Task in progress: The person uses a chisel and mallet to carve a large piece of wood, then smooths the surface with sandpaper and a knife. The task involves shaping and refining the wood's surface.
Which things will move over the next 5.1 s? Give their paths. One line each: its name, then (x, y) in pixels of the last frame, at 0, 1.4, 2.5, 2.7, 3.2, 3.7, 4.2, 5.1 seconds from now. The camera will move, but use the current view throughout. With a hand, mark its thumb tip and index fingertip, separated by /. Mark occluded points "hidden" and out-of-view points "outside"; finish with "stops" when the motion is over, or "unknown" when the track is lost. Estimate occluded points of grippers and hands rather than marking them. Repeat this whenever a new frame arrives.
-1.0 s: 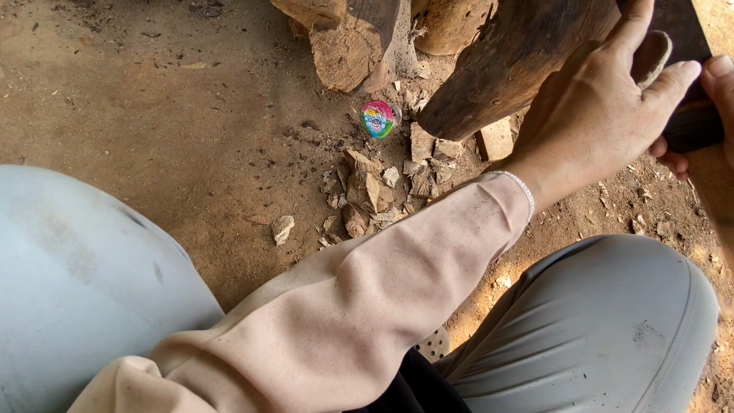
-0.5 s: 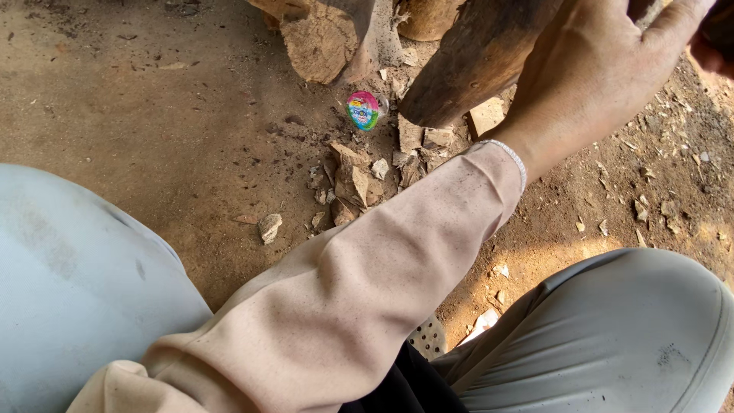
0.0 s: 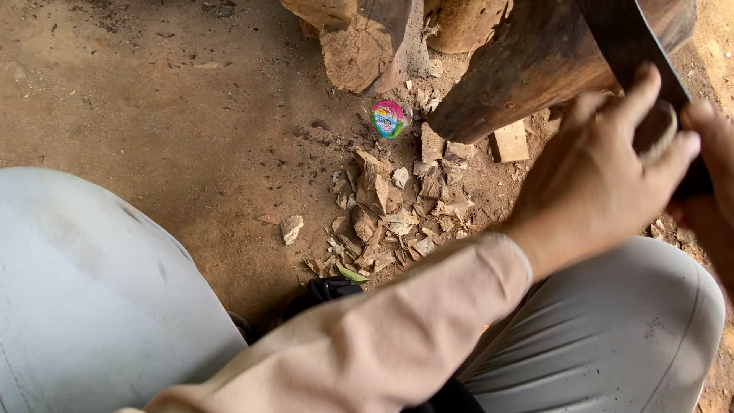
long wooden-handled knife with dark blade: (693, 184) (595, 256) (607, 245) (612, 252) (601, 211) (621, 233) (607, 228) (596, 221)
small folded piece of sandpaper: (656, 130) (564, 148) (573, 134) (578, 141) (578, 101) (587, 120) (578, 111) (576, 112)
left hand: (693, 139)/(637, 58) (596, 146)/(550, 96) (599, 123)/(553, 78) (602, 111)/(548, 67) (617, 128)/(565, 85) (618, 101)/(563, 56) (605, 105)/(558, 56) (602, 105)/(557, 56)
right hand: (683, 104)/(639, 138) (604, 205)/(568, 234) (610, 189)/(565, 206) (614, 177)/(568, 203) (610, 149)/(561, 171) (621, 167)/(573, 181) (614, 163)/(576, 189) (604, 151)/(561, 186)

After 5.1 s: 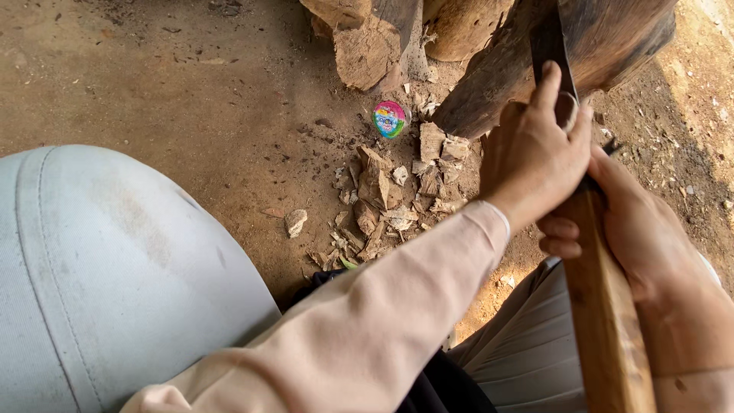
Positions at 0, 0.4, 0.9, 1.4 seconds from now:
long wooden-handled knife with dark blade: (586, 209) (530, 125) (460, 102) (381, 132)
small folded piece of sandpaper: (565, 111) (462, 65) (453, 120) hidden
left hand: (589, 104)/(548, 62) (501, 57)/(492, 59) (473, 148)/(451, 143) (360, 172)/(351, 164)
right hand: (592, 146)/(553, 178) (552, 17)/(512, 58) (453, 6)/(432, 46) (434, 51)/(410, 76)

